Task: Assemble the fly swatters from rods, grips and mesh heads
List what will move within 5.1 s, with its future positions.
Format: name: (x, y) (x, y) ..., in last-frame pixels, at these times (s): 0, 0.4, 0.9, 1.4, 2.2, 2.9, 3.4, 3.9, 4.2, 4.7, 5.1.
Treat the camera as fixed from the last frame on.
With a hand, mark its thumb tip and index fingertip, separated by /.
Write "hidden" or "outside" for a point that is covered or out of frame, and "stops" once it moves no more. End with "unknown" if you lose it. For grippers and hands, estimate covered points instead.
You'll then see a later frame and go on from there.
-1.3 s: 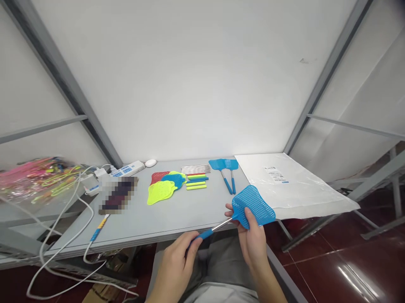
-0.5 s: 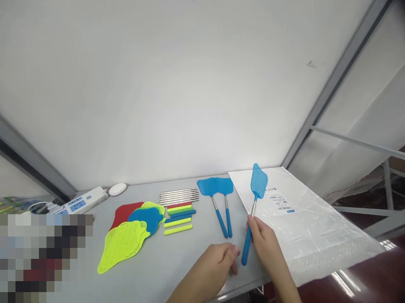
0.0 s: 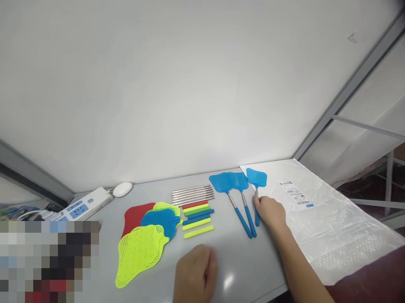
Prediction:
neon green grip: (199, 231) (199, 231) (199, 231) (199, 231) (205, 245) (202, 263) (205, 275) (190, 280) (169, 293) outside outside
telescopic metal rod: hidden hidden hidden (191, 191) (192, 185) (242, 255) (237, 269) (225, 267) (211, 276) (188, 288) outside
left hand: (211, 257)/(211, 273) (195, 256)/(198, 271) (148, 274)/(136, 250) (213, 273)/(211, 244) (209, 266)/(209, 250) (196, 262)/(203, 266) (203, 272)/(207, 276) (185, 274)/(190, 274) (134, 268)/(154, 259) (100, 281)/(149, 278) outside
right hand: (255, 196)/(259, 208) (257, 214)/(264, 230) (214, 247)/(213, 242) (189, 194)/(190, 192) (196, 184)/(196, 181) (252, 264)/(242, 255) (243, 270)/(234, 265) (233, 267)/(228, 263) (222, 278)/(217, 278) (195, 285)/(199, 293) outside

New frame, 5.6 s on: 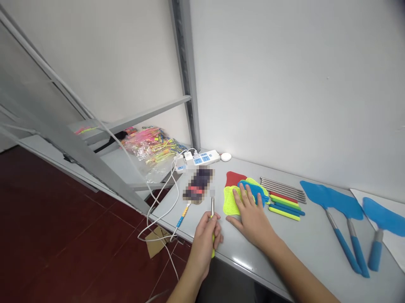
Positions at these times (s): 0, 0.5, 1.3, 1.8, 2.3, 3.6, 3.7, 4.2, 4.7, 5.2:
neon green grip: (213, 240) (221, 214) (239, 230) (266, 258) (269, 254) (269, 255) (268, 254) (265, 248) (301, 274) (294, 294)
telescopic metal rod: (213, 207) (221, 190) (254, 215) (296, 255) (298, 252) (299, 259) (299, 258) (291, 250) (329, 271) (330, 276)
neon green mesh head: (235, 200) (240, 198) (310, 226) (323, 241) (340, 253) (357, 265) (357, 265) (342, 254) (390, 271) (376, 255)
left hand: (216, 214)/(219, 220) (228, 201)/(227, 206) (252, 222)/(255, 227) (292, 263)/(286, 263) (288, 260)/(284, 259) (289, 263)/(286, 262) (288, 264)/(286, 261) (286, 256)/(274, 257) (326, 278)/(317, 282) (317, 269)/(323, 293)
right hand: (228, 216)/(234, 191) (234, 206)/(238, 192) (323, 237)/(324, 232) (350, 268)/(343, 258) (363, 277)/(363, 284) (359, 275)/(352, 265) (352, 270)/(347, 262) (328, 256)/(324, 254) (346, 271)/(336, 273) (356, 270)/(337, 262)

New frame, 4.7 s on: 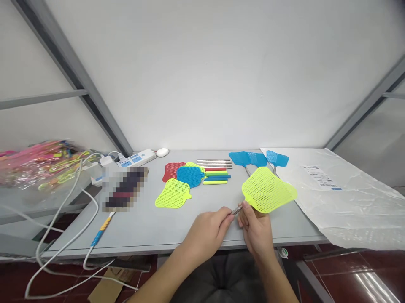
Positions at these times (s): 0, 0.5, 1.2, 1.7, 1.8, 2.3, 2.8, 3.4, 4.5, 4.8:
neon green grip: (218, 225) (213, 243) (219, 204) (190, 208) (190, 212) (190, 198) (172, 182) (178, 132) (176, 163) (171, 161)
telescopic metal rod: (236, 210) (235, 214) (244, 174) (236, 172) (238, 177) (243, 168) (240, 161) (256, 141) (264, 156) (261, 156)
neon green mesh head: (268, 190) (261, 184) (275, 142) (276, 132) (279, 136) (284, 132) (299, 129) (354, 140) (329, 141) (329, 141)
left hand: (231, 217)/(232, 225) (228, 214)/(232, 229) (246, 171)/(241, 185) (220, 184)/(215, 197) (221, 187)/(215, 200) (219, 183)/(210, 197) (200, 176)/(193, 185) (200, 125)/(195, 138) (198, 159)/(190, 167) (184, 155)/(179, 164)
right hand: (243, 203)/(242, 209) (246, 199)/(241, 202) (259, 154)/(253, 161) (262, 145)/(259, 152) (255, 152)/(251, 162) (267, 147)/(262, 157) (288, 136)/(285, 143) (305, 135)/(295, 144) (267, 152)/(277, 165) (267, 151)/(278, 165)

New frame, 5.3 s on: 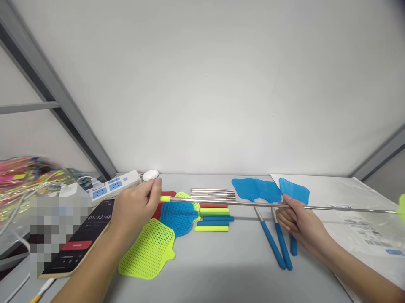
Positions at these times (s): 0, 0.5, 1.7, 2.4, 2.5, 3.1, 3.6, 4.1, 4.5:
neon green grip: (147, 198) (198, 219) (216, 235) (175, 207) (187, 215) (193, 217) (184, 218) (173, 214) (177, 217)
telescopic metal rod: (278, 205) (297, 209) (303, 222) (259, 212) (265, 219) (251, 217) (253, 219) (240, 209) (243, 212)
neon green mesh head: (402, 210) outside (404, 203) (359, 213) (358, 220) (329, 217) (343, 227) (312, 206) (317, 208)
left hand: (159, 184)/(153, 199) (211, 217)/(209, 222) (221, 230)/(207, 246) (180, 195)/(179, 214) (190, 202)/(184, 222) (196, 207)/(183, 228) (181, 207)/(181, 222) (169, 208)/(170, 217) (179, 210)/(179, 221)
right hand: (285, 196)/(301, 219) (279, 199)/(294, 224) (278, 210)/(289, 237) (280, 206)/(290, 230) (278, 213)/(287, 237) (282, 206)/(287, 232) (312, 217)/(282, 221) (319, 228)/(283, 213) (302, 206)/(299, 234)

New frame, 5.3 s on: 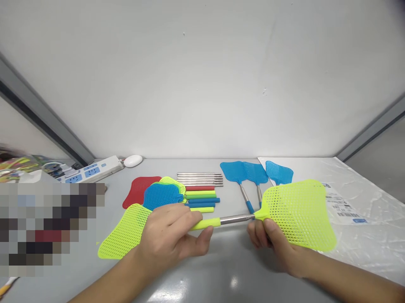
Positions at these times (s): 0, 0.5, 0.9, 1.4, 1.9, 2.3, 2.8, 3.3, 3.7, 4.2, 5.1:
blue fly swatter: (278, 185) (278, 185) (278, 185) (277, 190) (276, 201) (274, 197) stops
neon green grip: (195, 225) (215, 227) (221, 213) (252, 185) (238, 192) (241, 197) (250, 206) (269, 223) (269, 232) (262, 220) (264, 221)
telescopic metal rod: (237, 219) (246, 205) (243, 187) (258, 162) (238, 167) (239, 168) (249, 172) (260, 185) (257, 193) (251, 191) (253, 193)
neon green mesh head: (299, 214) (282, 180) (265, 161) (266, 143) (241, 147) (238, 146) (251, 147) (255, 149) (250, 158) (242, 163) (245, 169)
left hand: (208, 223)/(203, 225) (211, 233)/(227, 216) (214, 228)/(231, 221) (252, 189)/(255, 182) (240, 202)/(241, 193) (248, 212)/(246, 203) (257, 231)/(258, 216) (271, 256)/(281, 239) (274, 269)/(278, 248) (265, 242)/(271, 232) (269, 241)/(272, 223)
right hand: (266, 224)/(266, 250) (269, 189)/(270, 210) (280, 177)/(261, 175) (276, 182)/(273, 185) (283, 208)/(281, 209) (284, 212)/(273, 204) (282, 211)/(274, 202) (266, 185)/(257, 190) (258, 194)/(265, 201) (251, 196)/(258, 203) (257, 198)/(264, 206)

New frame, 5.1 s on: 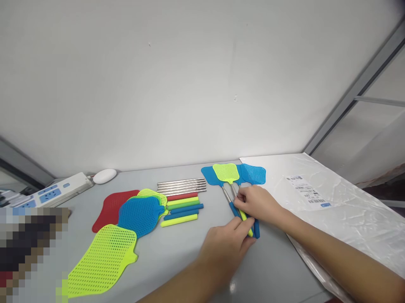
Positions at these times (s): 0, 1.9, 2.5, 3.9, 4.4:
neon green grip: (179, 221) (179, 221) (179, 221) (171, 223) (183, 235)
telescopic metal rod: hidden hidden (180, 185) (208, 208) (207, 223)
left hand: (251, 241)/(253, 223) (173, 237)/(170, 235) (175, 241)/(175, 239) (163, 228)/(170, 225) (180, 244)/(186, 234)

